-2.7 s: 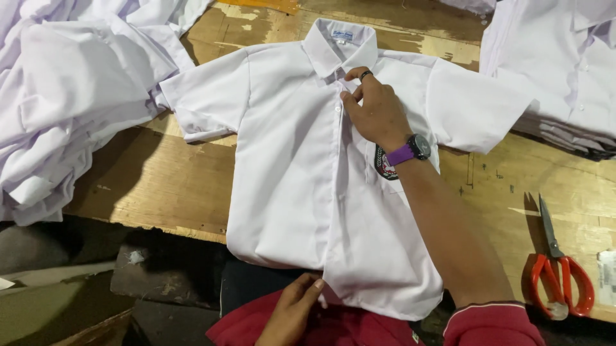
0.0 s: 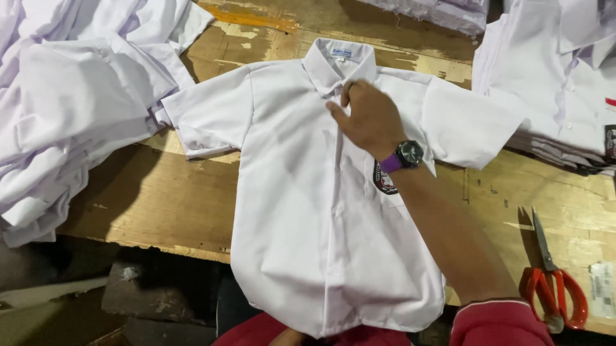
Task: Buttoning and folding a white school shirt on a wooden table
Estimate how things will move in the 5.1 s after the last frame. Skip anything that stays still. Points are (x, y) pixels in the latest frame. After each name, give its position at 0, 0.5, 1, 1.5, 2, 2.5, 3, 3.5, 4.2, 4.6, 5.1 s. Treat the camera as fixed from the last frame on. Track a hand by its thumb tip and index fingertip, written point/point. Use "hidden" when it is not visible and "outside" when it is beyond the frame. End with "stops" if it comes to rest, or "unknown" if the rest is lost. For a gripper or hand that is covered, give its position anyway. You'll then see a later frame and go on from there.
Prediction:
right hand: (329, 104)/(345, 108) (350, 124)/(351, 128) (354, 121)/(355, 123) (354, 122)/(350, 120) (353, 129)/(346, 121) (349, 133)/(343, 123) (349, 131)/(352, 121) (349, 133)/(351, 120) (348, 130)/(352, 124) (351, 135)/(350, 122) (350, 135)/(345, 119)

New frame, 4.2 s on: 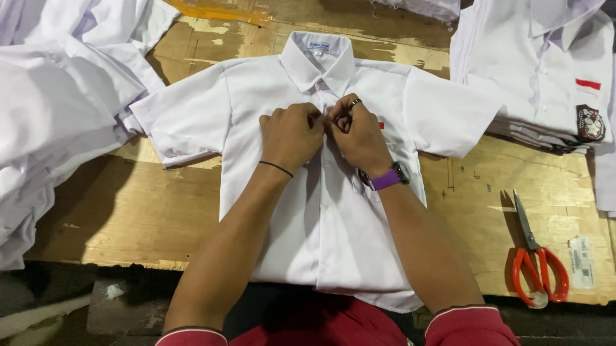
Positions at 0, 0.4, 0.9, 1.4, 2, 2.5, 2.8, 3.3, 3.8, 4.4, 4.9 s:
left hand: (318, 121)/(318, 123) (316, 118)/(318, 117) (316, 117)/(318, 116) (316, 117)/(318, 113) (320, 121)/(314, 106) (321, 125)/(321, 109) (323, 136)/(325, 115) (334, 143)/(315, 125) (334, 154)/(313, 149) (343, 157)/(313, 142) (306, 108)/(303, 107)
right hand: (330, 124)/(333, 117) (333, 128)/(331, 116) (332, 128)/(326, 112) (328, 128)/(324, 112) (330, 121)/(327, 115) (334, 117)/(326, 116) (331, 120)/(326, 116) (347, 104)/(342, 91) (322, 84)/(329, 77) (308, 79)/(323, 75) (351, 168)/(351, 158)

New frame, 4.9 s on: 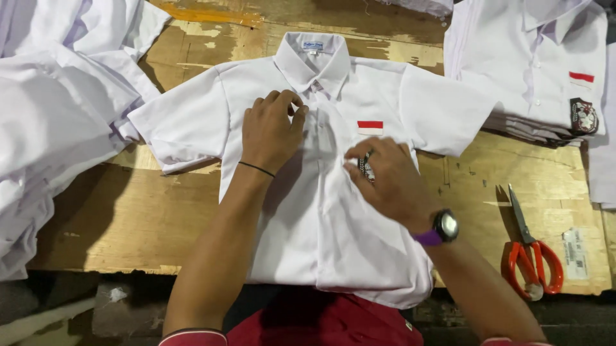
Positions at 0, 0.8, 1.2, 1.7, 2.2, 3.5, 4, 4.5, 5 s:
left hand: (301, 109)/(298, 107) (315, 171)/(317, 161) (315, 169)/(326, 159) (308, 163)/(328, 154) (320, 160)/(327, 155) stops
right hand: (347, 168)/(347, 158) (330, 164)/(338, 168) (341, 166)/(346, 164) (338, 167)/(339, 163) (336, 168)/(335, 163) (339, 170)/(330, 161) (336, 169)/(332, 157) (334, 172)/(335, 157) (331, 166)/(336, 156)

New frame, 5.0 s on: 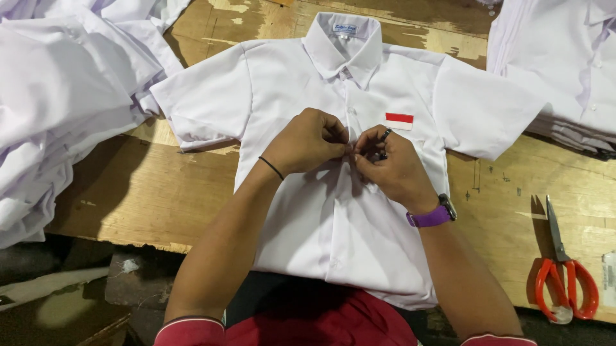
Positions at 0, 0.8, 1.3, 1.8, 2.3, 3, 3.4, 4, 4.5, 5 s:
left hand: (345, 151)/(350, 145) (345, 154)/(335, 112) (341, 152)/(343, 110) (342, 152)/(348, 117) (338, 151)/(346, 111) (341, 159)/(357, 113) (343, 152)/(333, 116) (349, 160)/(334, 161) (342, 168)/(327, 163) (341, 172)/(327, 173)
right hand: (352, 158)/(358, 147) (354, 161)/(350, 150) (349, 164)/(349, 146) (355, 162)/(348, 147) (354, 159)/(348, 147) (355, 162)/(349, 149) (352, 157)/(352, 141) (353, 79)/(359, 49) (336, 69)/(344, 66) (342, 75)/(350, 56)

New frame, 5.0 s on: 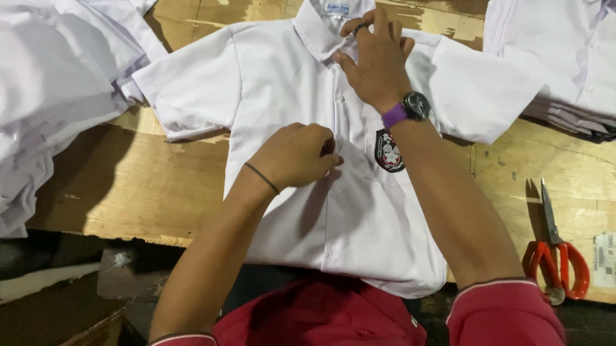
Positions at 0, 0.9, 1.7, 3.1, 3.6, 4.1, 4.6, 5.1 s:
left hand: (337, 160)/(323, 160) (340, 202)/(337, 185) (335, 198)/(334, 191) (333, 203)/(337, 180) (333, 200)/(336, 179) (335, 198)/(334, 184) stops
right hand: (337, 58)/(345, 38) (355, 193)/(355, 189) (354, 191)/(352, 189) (355, 194)/(353, 191) (358, 199)/(349, 190) (353, 194)/(348, 190) stops

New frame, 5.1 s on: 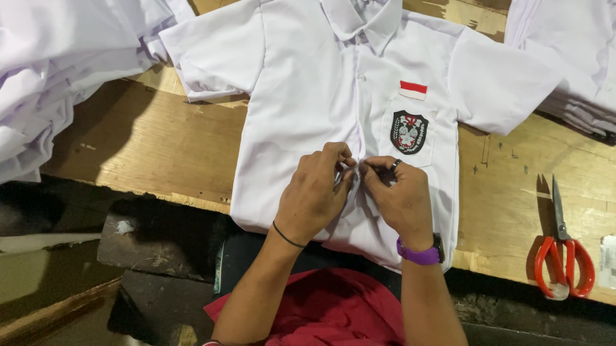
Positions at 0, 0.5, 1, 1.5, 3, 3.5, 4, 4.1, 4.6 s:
left hand: (348, 173)/(349, 156) (346, 171)/(346, 153) (344, 167)/(340, 146) (342, 168)/(334, 123) (346, 166)/(327, 125) (343, 168)/(328, 131) (350, 171)/(348, 173) stops
right hand: (368, 169)/(363, 167) (365, 172)/(360, 165) (355, 173)/(357, 169) (357, 174)/(358, 154) (356, 173)/(353, 164) (355, 173)/(353, 167) (358, 175)/(353, 167) (358, 174)/(354, 167) (357, 176)/(360, 168)

